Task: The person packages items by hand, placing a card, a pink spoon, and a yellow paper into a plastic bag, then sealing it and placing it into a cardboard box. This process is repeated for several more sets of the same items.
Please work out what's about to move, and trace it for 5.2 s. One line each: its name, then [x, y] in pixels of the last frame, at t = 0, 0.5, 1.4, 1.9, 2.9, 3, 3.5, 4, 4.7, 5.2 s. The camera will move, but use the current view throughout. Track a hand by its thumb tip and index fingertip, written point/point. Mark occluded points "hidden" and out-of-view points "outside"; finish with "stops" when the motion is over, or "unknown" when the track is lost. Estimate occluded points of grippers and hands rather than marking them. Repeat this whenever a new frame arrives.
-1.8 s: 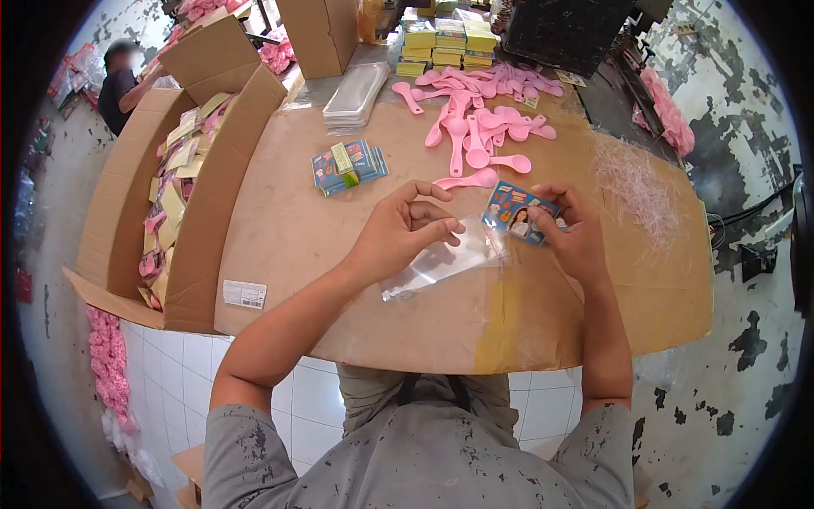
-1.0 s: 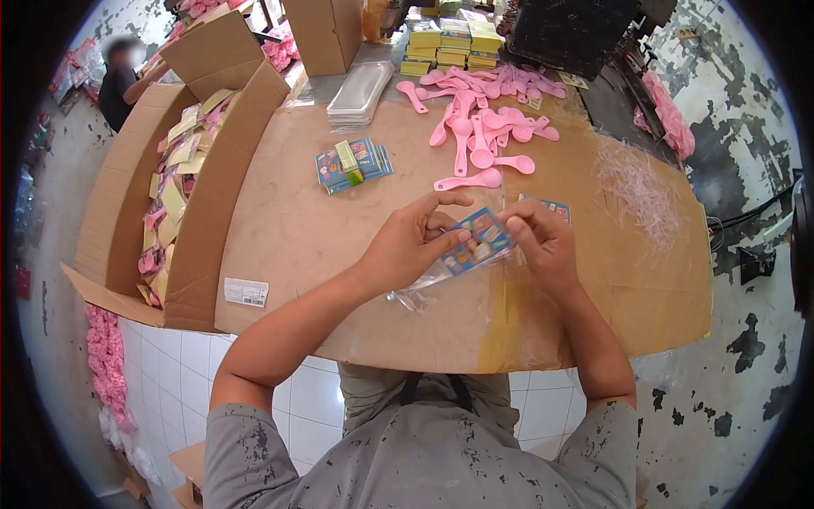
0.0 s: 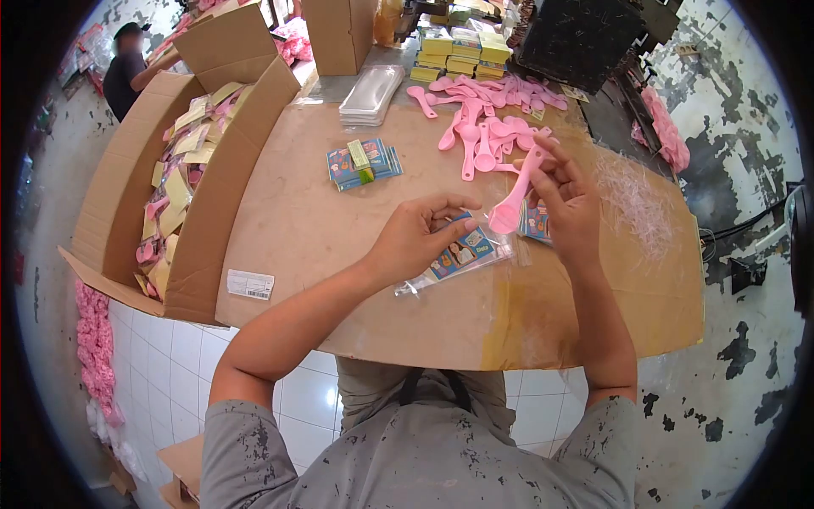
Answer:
blue picture card with yellow back: [459, 251] [464, 256] [476, 259] [469, 275] [480, 250] [481, 251] [481, 241] [484, 249] [484, 220] hidden
clear plastic bag: [458, 252] [459, 254] [477, 249] [468, 268] [481, 246] [481, 247] [481, 241] [484, 250] [484, 224] hidden
pink plastic spoon: [516, 192] [449, 257] [441, 283] [436, 298] [461, 280] [461, 282] [465, 273] [470, 284] [469, 259] hidden
left hand: [473, 223]/[479, 208] [471, 215]/[480, 205] [473, 228]/[486, 195] [472, 244]/[480, 199] [473, 222]/[482, 211] [474, 223]/[481, 215] [465, 214]/[475, 207] [466, 216]/[480, 208] [469, 218]/[476, 193] [431, 177]/[423, 160]
right hand: [535, 172]/[535, 138] [501, 212]/[493, 180] [518, 193]/[517, 178] [491, 209]/[494, 195] [581, 221]/[575, 195] [529, 241]/[522, 210] [508, 218]/[502, 209] [512, 227]/[504, 219] [505, 234]/[498, 208] [560, 211]/[561, 190]

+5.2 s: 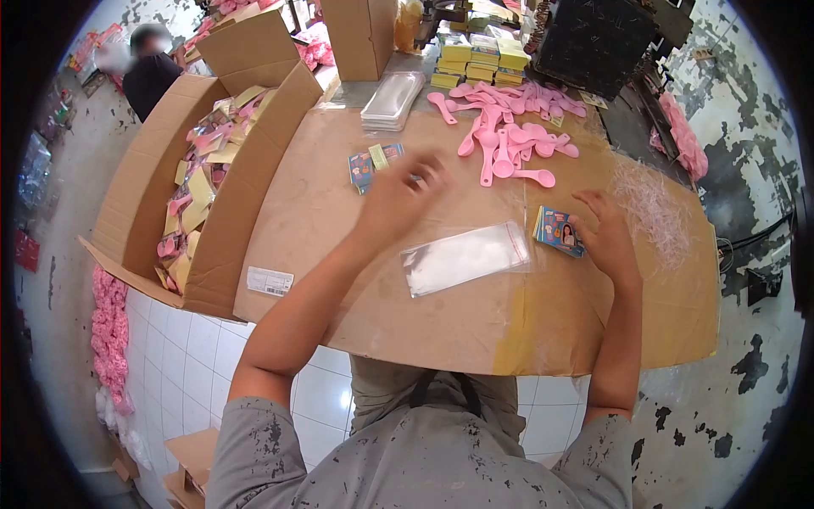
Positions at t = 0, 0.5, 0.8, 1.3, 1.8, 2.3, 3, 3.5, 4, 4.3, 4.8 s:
blue picture card with yellow back: [558, 229] [566, 221] [515, 256] [532, 223] [525, 237] [510, 245] [471, 252] [477, 254] [471, 277] [476, 272] [488, 262]
clear plastic bag: [466, 257] [466, 257] [465, 260] [460, 237] [472, 258] [475, 263] [472, 251] [476, 257] [474, 267] [493, 253] [496, 252]
pink plastic spoon: [533, 176] [533, 176] [533, 176] [533, 176] [533, 176] [533, 176] [535, 179] [522, 201] [469, 276] [491, 266] [473, 283]
left hand: [449, 182]/[442, 165] [470, 235]/[469, 224] [463, 221]/[463, 216] [474, 209]/[470, 183] [486, 248]/[489, 204] [489, 256]/[499, 213] [485, 235]/[494, 207] [493, 238]/[501, 215] [493, 238]/[505, 227] [490, 233]/[502, 200] [493, 238]/[508, 209]
right hand: [576, 217]/[578, 197] [580, 224]/[583, 218] [522, 254]/[516, 246] [539, 225]/[540, 206] [531, 236]/[531, 212] [519, 239]/[520, 214] [533, 182]/[526, 168] [524, 201]/[537, 153] [537, 202]/[516, 199] [516, 229]/[521, 218] [524, 208]/[526, 199]

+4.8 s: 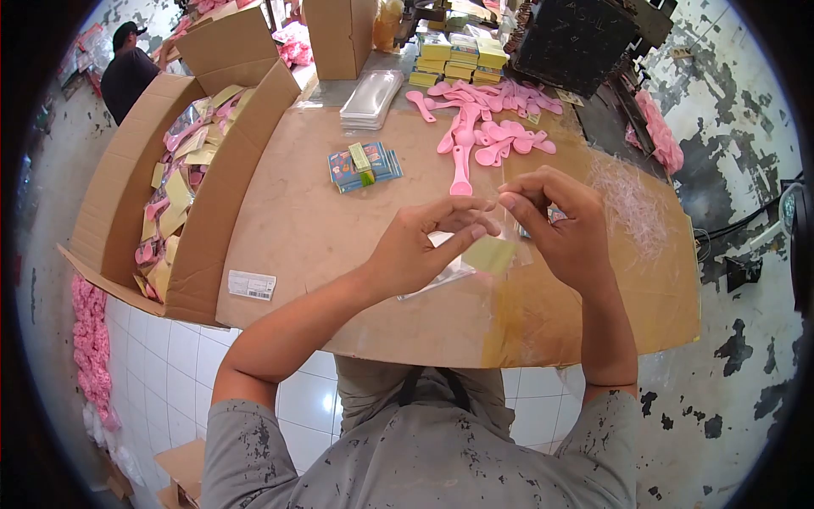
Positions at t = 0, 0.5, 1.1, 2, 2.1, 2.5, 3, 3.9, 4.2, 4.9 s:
blue picture card with yellow back: [488, 253] [467, 273] [469, 264] [468, 253] [472, 250] [478, 242] [483, 248] [481, 246] [479, 235] hidden
clear plastic bag: [483, 246] [465, 268] [470, 257] [471, 247] [474, 244] [478, 239] [483, 246] [481, 248] [479, 237] hidden
pink plastic spoon: [461, 278] [444, 295] [459, 295] [457, 286] [463, 281] [471, 269] [480, 276] [478, 281] [479, 270] hidden
left hand: [479, 233]/[493, 204] [472, 241]/[481, 199] [469, 227]/[477, 191] [466, 217]/[472, 215] [465, 216]/[472, 214] [467, 211]/[473, 205] [469, 221]/[476, 209] [465, 218]/[476, 210] [460, 210]/[471, 196] [445, 206]/[442, 182]
right hand: [510, 202]/[512, 193] [486, 212]/[489, 193] [655, 217]/[654, 202] [641, 197]/[638, 189] [608, 201]/[601, 190] [499, 223]/[490, 210] [509, 225]/[502, 215] [507, 225]/[502, 207] [500, 242]/[492, 216] [555, 220]/[555, 202]

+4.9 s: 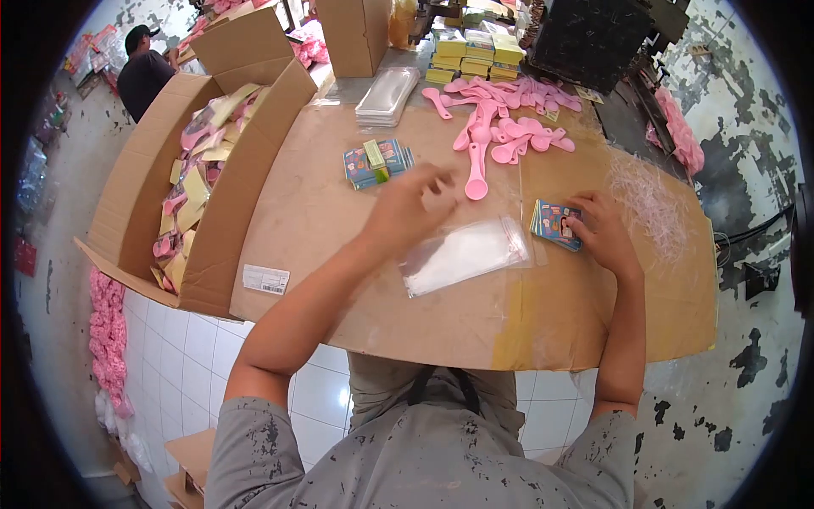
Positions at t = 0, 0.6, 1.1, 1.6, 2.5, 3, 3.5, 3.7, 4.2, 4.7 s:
blue picture card with yellow back: [556, 223] [555, 223] [525, 234] [526, 237] [468, 247] [457, 230] [461, 236] [468, 237] [467, 236] [473, 269]
clear plastic bag: [466, 255] [473, 256] [457, 247] [468, 262] [465, 254] [457, 230] [461, 237] [466, 237] [464, 241] [470, 264]
pink plastic spoon: [476, 174] [476, 174] [476, 174] [476, 174] [476, 174] [476, 174] [505, 194] [508, 198] [526, 203] [468, 266]
left hand: [458, 203]/[456, 179] [467, 228]/[469, 217] [468, 206]/[467, 194] [487, 238]/[490, 207] [483, 229]/[483, 194] [466, 215]/[465, 177] [474, 215]/[473, 174] [483, 215]/[479, 166] [480, 222]/[481, 180] [491, 242]/[501, 210]
right hand: [572, 220]/[573, 201] [566, 221]/[565, 215] [535, 227]/[532, 214] [525, 228]/[526, 202] [503, 238]/[502, 223] [485, 175]/[457, 151] [524, 197]/[515, 178] [530, 206]/[522, 187] [546, 201]/[539, 190] [550, 208]/[487, 184]

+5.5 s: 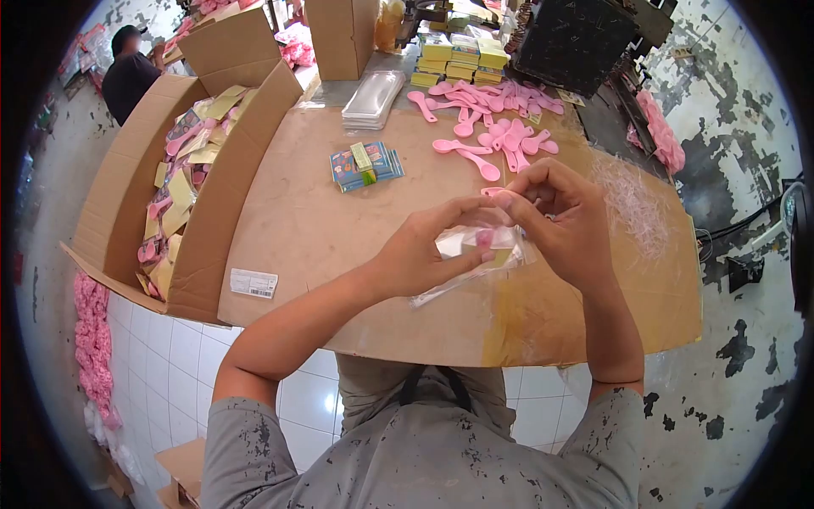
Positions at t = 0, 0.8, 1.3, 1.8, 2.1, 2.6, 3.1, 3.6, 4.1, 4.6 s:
blue picture card with yellow back: [493, 256] [453, 284] [458, 275] [473, 261] [471, 260] [475, 261] [483, 256] [484, 255] [484, 253] [486, 232]
clear plastic bag: [481, 246] [456, 275] [461, 266] [474, 255] [471, 253] [474, 252] [483, 250] [485, 251] [484, 250] [486, 230]
pink plastic spoon: [485, 241] [481, 238] [479, 237] [486, 231] [473, 228] [471, 232] [489, 218] [495, 214] [495, 213] [494, 192]
left hand: [488, 251]/[495, 204] [473, 248]/[480, 201] [472, 228]/[481, 211] [474, 220]/[480, 218] [464, 207]/[472, 204] [443, 185]/[460, 185] [470, 222]/[479, 210] [463, 220]/[480, 210] [470, 220]/[478, 210] [471, 228]/[474, 219]
right hand: [505, 201]/[510, 193] [491, 202]/[491, 187] [642, 204]/[641, 190] [578, 214]/[575, 194] [485, 234]/[483, 210] [490, 242]/[487, 224] [509, 226]/[505, 214] [516, 224]/[506, 214] [509, 226]/[503, 205] [511, 232]/[503, 200]

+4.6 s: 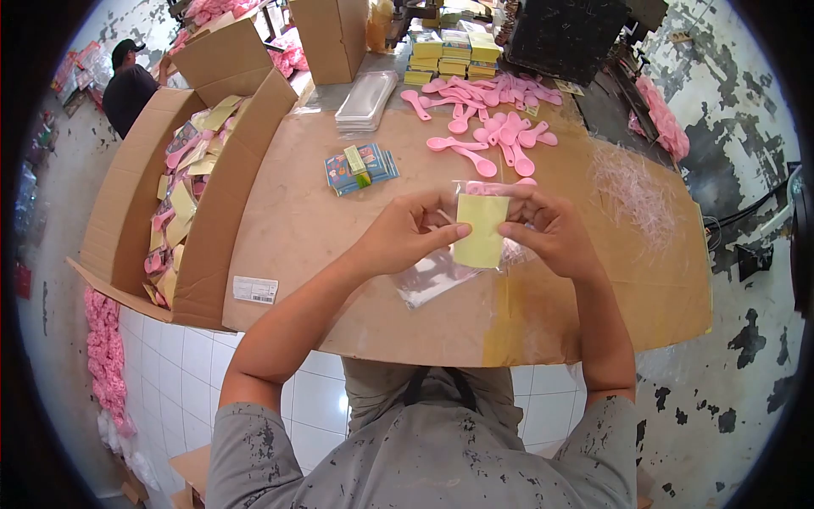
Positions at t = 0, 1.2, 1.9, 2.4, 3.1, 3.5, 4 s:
blue picture card with yellow back: hidden [509, 243] [517, 205] [500, 232] [453, 249] [453, 247] [448, 259]
clear plastic bag: [432, 276] [458, 262] [451, 254] [458, 266] [456, 249] [451, 253] [449, 256]
pink plastic spoon: [515, 185] [515, 185] [515, 185] [515, 185] [491, 184] [512, 181] [462, 229]
left hand: [463, 227]/[468, 217] [457, 232]/[454, 222] [460, 217]/[456, 191] [472, 247]/[476, 211] [463, 223]/[467, 198] [465, 226]/[471, 204] [465, 218]/[477, 213]
right hand: [505, 229]/[495, 196] [527, 237]/[521, 228] [533, 205]/[533, 183] [509, 222]/[518, 190] [498, 192]/[489, 171] [525, 161]/[526, 128] [499, 205]/[493, 191]

